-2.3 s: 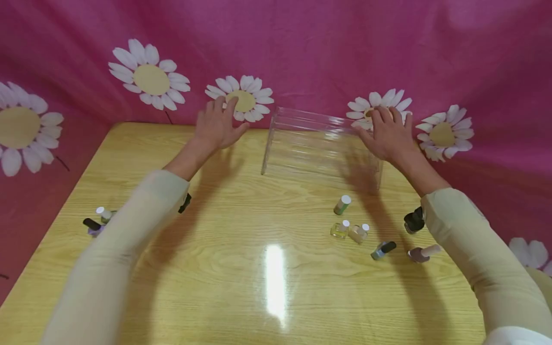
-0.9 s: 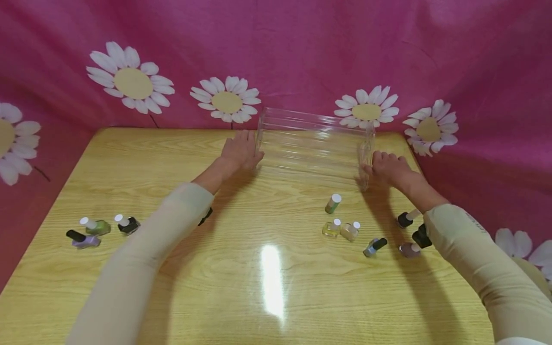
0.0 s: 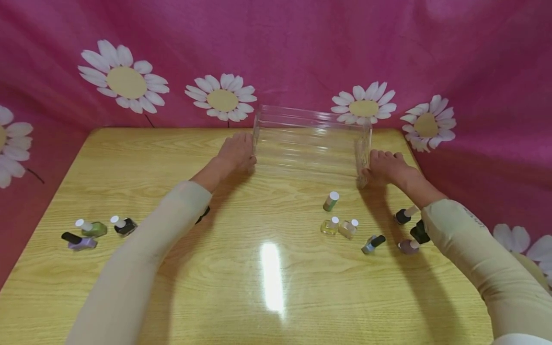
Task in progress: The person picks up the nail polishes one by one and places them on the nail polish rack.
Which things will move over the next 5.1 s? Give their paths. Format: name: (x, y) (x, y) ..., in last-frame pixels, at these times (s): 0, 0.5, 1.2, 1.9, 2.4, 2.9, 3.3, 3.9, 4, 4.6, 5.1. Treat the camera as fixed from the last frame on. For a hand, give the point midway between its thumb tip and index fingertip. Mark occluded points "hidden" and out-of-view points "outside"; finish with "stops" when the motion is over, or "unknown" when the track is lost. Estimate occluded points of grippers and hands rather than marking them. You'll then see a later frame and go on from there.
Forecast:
clear acrylic nail polish rack: (311, 146) (305, 143) (284, 141) (256, 143) (251, 145) stops
left hand: (256, 153) (248, 151) (227, 152) (201, 158) (196, 160) (198, 163) stops
right hand: (369, 167) (365, 165) (348, 160) (321, 159) (314, 160) (314, 161) (326, 157) (355, 190) (358, 199) (369, 230) (367, 242)

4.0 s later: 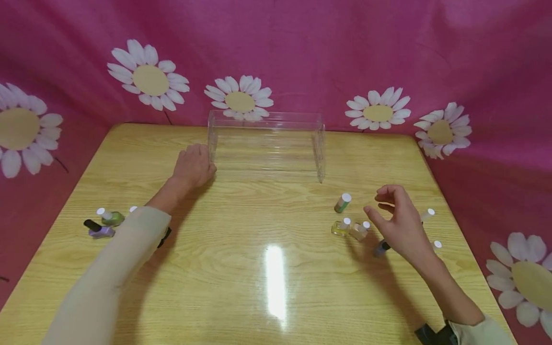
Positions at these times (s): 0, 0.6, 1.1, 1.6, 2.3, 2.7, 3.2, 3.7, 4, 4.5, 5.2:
blue nail polish with black cap: (381, 249) (381, 249) (384, 249) (377, 251) (374, 192) (345, 162) (298, 130) (262, 121) (249, 112) (239, 107) (236, 108)
right hand: (372, 201) (381, 233) (379, 245) (376, 248) (375, 193) (348, 159) (302, 128) (265, 119) (253, 110) (244, 106) (240, 108)

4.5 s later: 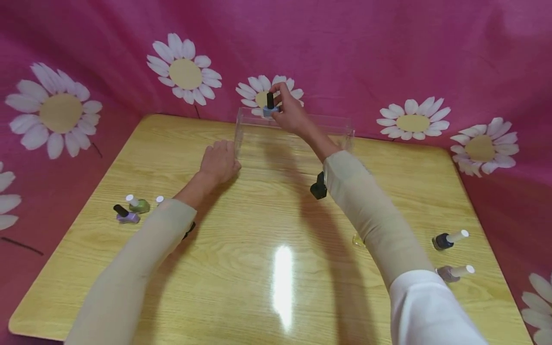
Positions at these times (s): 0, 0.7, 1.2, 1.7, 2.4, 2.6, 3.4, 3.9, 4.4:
blue nail polish with black cap: (270, 106) (266, 107) (263, 111) (258, 113) stops
right hand: (275, 106) (270, 107) (268, 110) (265, 112) (291, 105) (306, 105) (368, 158) (391, 210) (385, 233)

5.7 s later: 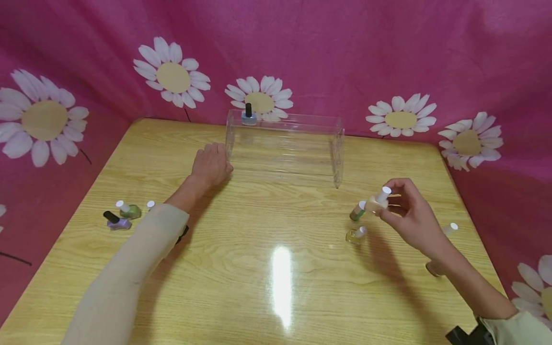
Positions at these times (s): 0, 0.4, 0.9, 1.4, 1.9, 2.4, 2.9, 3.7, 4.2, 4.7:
beige nail polish with white cap: (379, 200) (354, 165) (322, 126) (299, 112) (288, 110) (284, 114) stops
right hand: (380, 199) (357, 164) (325, 126) (303, 113) (293, 111) (289, 115) (290, 117) (308, 102) (347, 126) (359, 182)

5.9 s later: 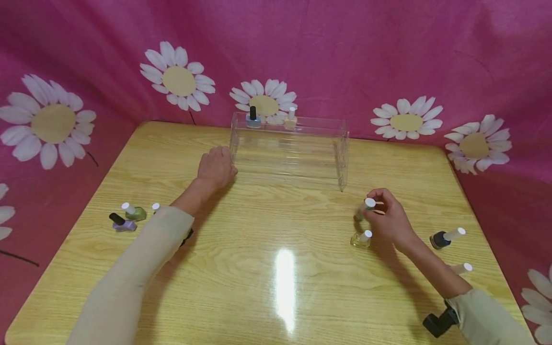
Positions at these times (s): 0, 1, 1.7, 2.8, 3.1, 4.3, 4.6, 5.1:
slim green nail polish with white cap: (365, 209) (357, 143) (338, 110) (335, 121) stops
right hand: (364, 203) (355, 142) (338, 109) (336, 119) (339, 118) (369, 195) (362, 213) (355, 229)

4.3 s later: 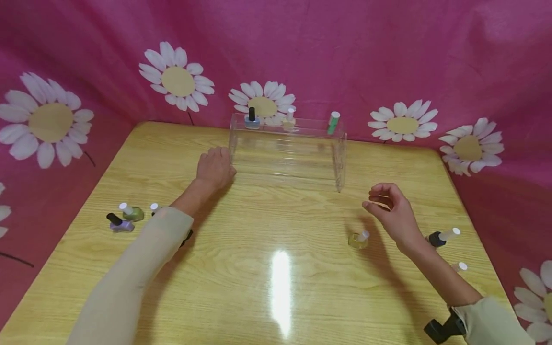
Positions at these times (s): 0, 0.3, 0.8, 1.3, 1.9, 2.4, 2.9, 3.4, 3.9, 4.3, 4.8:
yellow nail polish with white cap: (359, 240) (359, 240) (359, 240) (360, 242) (352, 216) (328, 182) (297, 155) (272, 135) (262, 130) (258, 130) (250, 133)
right hand: (367, 195) (359, 214) (353, 229) (357, 238) (350, 213) (330, 180) (300, 153) (276, 134) (266, 130) (263, 129) (256, 133)

